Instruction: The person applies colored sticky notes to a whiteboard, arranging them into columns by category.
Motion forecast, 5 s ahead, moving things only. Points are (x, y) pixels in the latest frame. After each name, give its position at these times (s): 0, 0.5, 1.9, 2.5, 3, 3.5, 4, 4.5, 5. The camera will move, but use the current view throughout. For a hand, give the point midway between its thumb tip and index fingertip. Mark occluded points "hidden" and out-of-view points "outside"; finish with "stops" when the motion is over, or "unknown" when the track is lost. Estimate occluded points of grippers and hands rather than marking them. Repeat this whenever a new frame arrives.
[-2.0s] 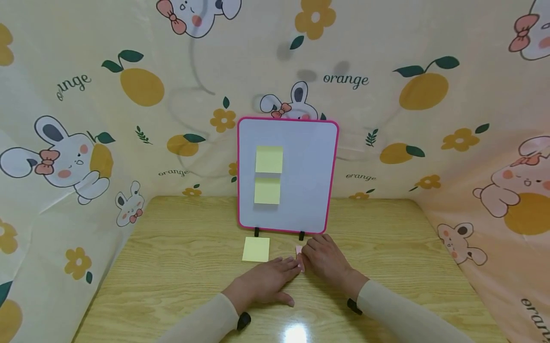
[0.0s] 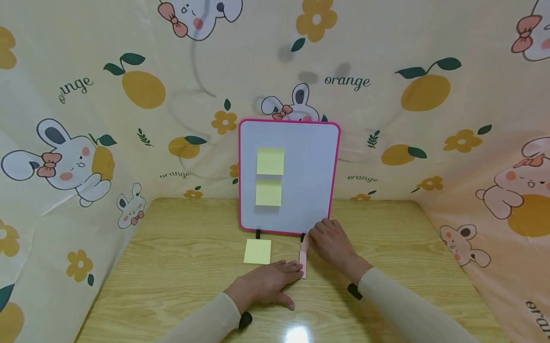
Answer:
narrow pink sticky note: (305, 243) (311, 196) (310, 160) (309, 162) stops
right hand: (315, 237) (321, 199) (321, 164) (318, 168) (318, 171) (316, 173) (314, 180) stops

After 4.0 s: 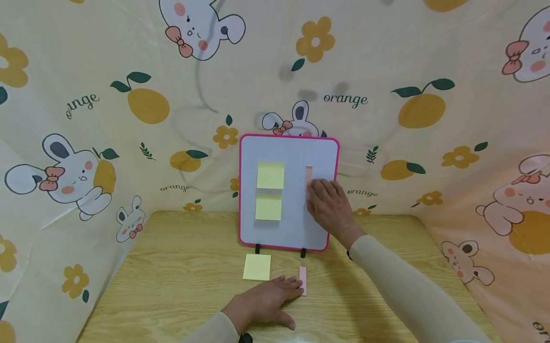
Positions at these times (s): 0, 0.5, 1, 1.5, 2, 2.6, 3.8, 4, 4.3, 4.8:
left hand: (306, 308) (307, 296) (294, 226) (305, 192) (305, 189) (307, 182) (306, 183) (308, 183) (305, 183) (302, 184)

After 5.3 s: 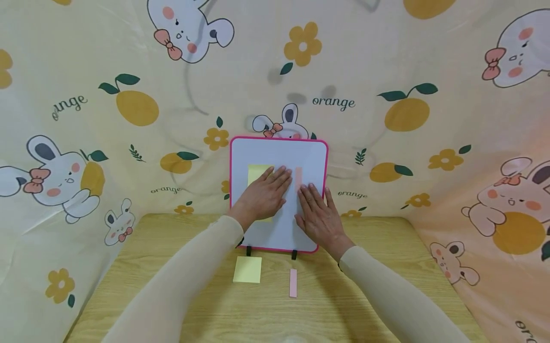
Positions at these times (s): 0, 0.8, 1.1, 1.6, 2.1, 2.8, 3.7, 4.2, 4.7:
left hand: (293, 190) (283, 212) (277, 232) (280, 263) (285, 286) (288, 289) unknown
right hand: (304, 204) (309, 222) (311, 239) (306, 268) (300, 284) (297, 287) (300, 292) stops

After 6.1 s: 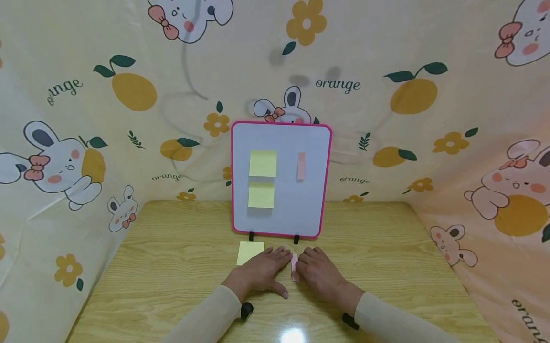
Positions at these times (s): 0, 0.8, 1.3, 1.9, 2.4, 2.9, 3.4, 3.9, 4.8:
narrow pink sticky note: (294, 265) (293, 265) (293, 266) (294, 265) (294, 264) (295, 262) (296, 255) (297, 245) (300, 197)
right hand: (303, 272) (301, 269) (301, 268) (302, 267) (301, 267) (303, 259) (305, 249) (307, 239) (309, 203)

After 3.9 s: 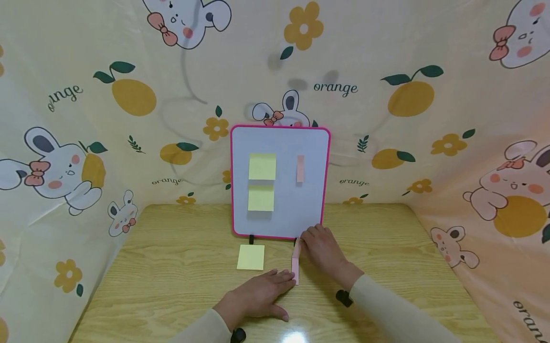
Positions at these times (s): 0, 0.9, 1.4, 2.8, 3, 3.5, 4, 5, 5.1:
narrow pink sticky note: (297, 248) (300, 200) (300, 196) (299, 197) (299, 197) (299, 199) stops
right hand: (307, 241) (309, 205) (309, 199) (308, 199) (308, 200) (307, 202) (305, 208) (305, 221) unknown

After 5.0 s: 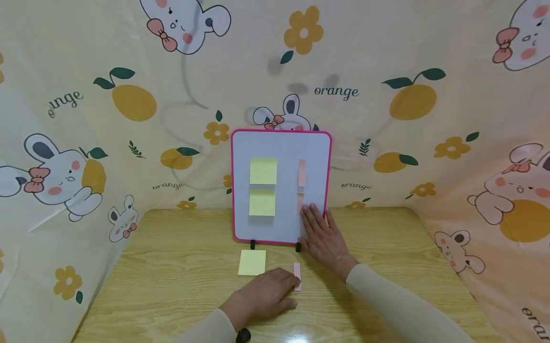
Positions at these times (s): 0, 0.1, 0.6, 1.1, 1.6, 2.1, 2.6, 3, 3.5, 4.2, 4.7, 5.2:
left hand: (302, 292) (302, 289) (289, 230) (299, 216) (297, 209) (301, 209) unknown

